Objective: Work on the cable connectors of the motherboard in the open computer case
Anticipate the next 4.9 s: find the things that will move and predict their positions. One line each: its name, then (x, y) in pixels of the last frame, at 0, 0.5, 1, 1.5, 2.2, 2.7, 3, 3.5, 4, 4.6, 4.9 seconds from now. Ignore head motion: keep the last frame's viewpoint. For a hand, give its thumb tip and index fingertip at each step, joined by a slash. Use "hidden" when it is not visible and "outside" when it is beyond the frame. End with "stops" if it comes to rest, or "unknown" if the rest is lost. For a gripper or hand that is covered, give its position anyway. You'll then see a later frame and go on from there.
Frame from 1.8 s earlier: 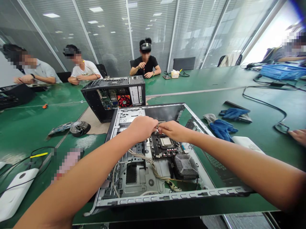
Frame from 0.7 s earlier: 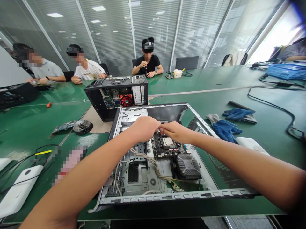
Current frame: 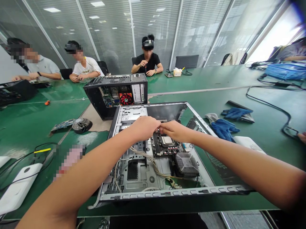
left hand: (156, 128)/(155, 130) (156, 129)/(155, 130) (157, 131)/(156, 128) (158, 127)/(155, 129) (156, 125)/(156, 126) (158, 125)/(156, 127) (157, 126)/(157, 127) (156, 126)/(156, 127) (157, 126)/(156, 127) (156, 124)/(154, 126) (156, 120)/(154, 123)
right hand: (161, 129)/(162, 135) (161, 130)/(162, 136) (161, 129)/(162, 135) (161, 128)/(163, 135) (160, 126)/(164, 133) (161, 127)/(164, 133) (161, 127)/(164, 133) (162, 127)/(164, 134) (161, 127)/(163, 134) (160, 124)/(162, 131) (162, 120)/(163, 124)

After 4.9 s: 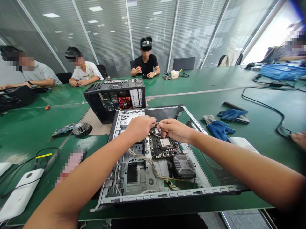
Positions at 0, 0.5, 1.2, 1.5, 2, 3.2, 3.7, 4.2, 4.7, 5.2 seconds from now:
right hand: (159, 125)/(160, 129) (157, 125)/(159, 129) (156, 128)/(158, 134) (156, 129)/(159, 135) stops

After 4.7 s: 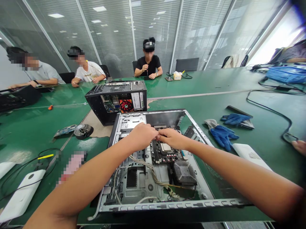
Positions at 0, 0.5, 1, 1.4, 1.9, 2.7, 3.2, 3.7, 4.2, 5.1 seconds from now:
left hand: (153, 136)/(152, 138) (155, 136)/(152, 136) (153, 134)/(151, 136) (154, 135)/(151, 136) (151, 135)/(152, 137) (153, 134)/(151, 136) (152, 134)/(151, 137) (154, 133)/(152, 134) (153, 133)/(152, 135) (153, 125)/(151, 126)
right hand: (158, 137)/(159, 142) (159, 136)/(160, 141) (158, 136)/(159, 141) (158, 137)/(159, 141) (158, 137)/(159, 142) (158, 137)/(160, 141) (159, 136)/(160, 141) (159, 136)/(160, 140) (158, 135)/(160, 140) (160, 127)/(159, 130)

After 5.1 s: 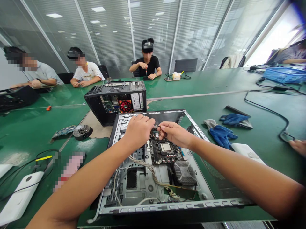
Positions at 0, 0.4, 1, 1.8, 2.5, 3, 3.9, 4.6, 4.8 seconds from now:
left hand: (153, 125)/(151, 127) (152, 125)/(150, 127) (155, 130)/(150, 131) (155, 132)/(150, 134) (155, 133)/(152, 133) (155, 132)/(151, 134) (154, 133)/(151, 135) stops
right hand: (160, 127)/(159, 130) (161, 125)/(160, 129) (157, 128)/(158, 134) (156, 132)/(158, 139) (156, 132)/(159, 139) (156, 132)/(159, 139) (156, 133)/(159, 140) stops

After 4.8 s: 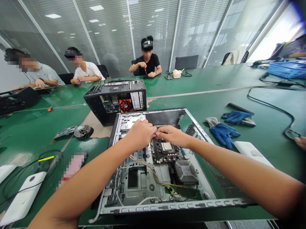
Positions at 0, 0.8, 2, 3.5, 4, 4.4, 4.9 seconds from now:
left hand: (154, 134)/(151, 136) (154, 135)/(151, 136) (155, 136)/(151, 137) (151, 129)/(148, 131) (153, 132)/(149, 134) (153, 134)/(151, 136) (151, 128)/(148, 133)
right hand: (156, 135)/(158, 141) (156, 135)/(158, 141) (156, 136)/(159, 141) (157, 130)/(158, 134) (157, 130)/(159, 135) (156, 130)/(158, 135) (158, 128)/(161, 132)

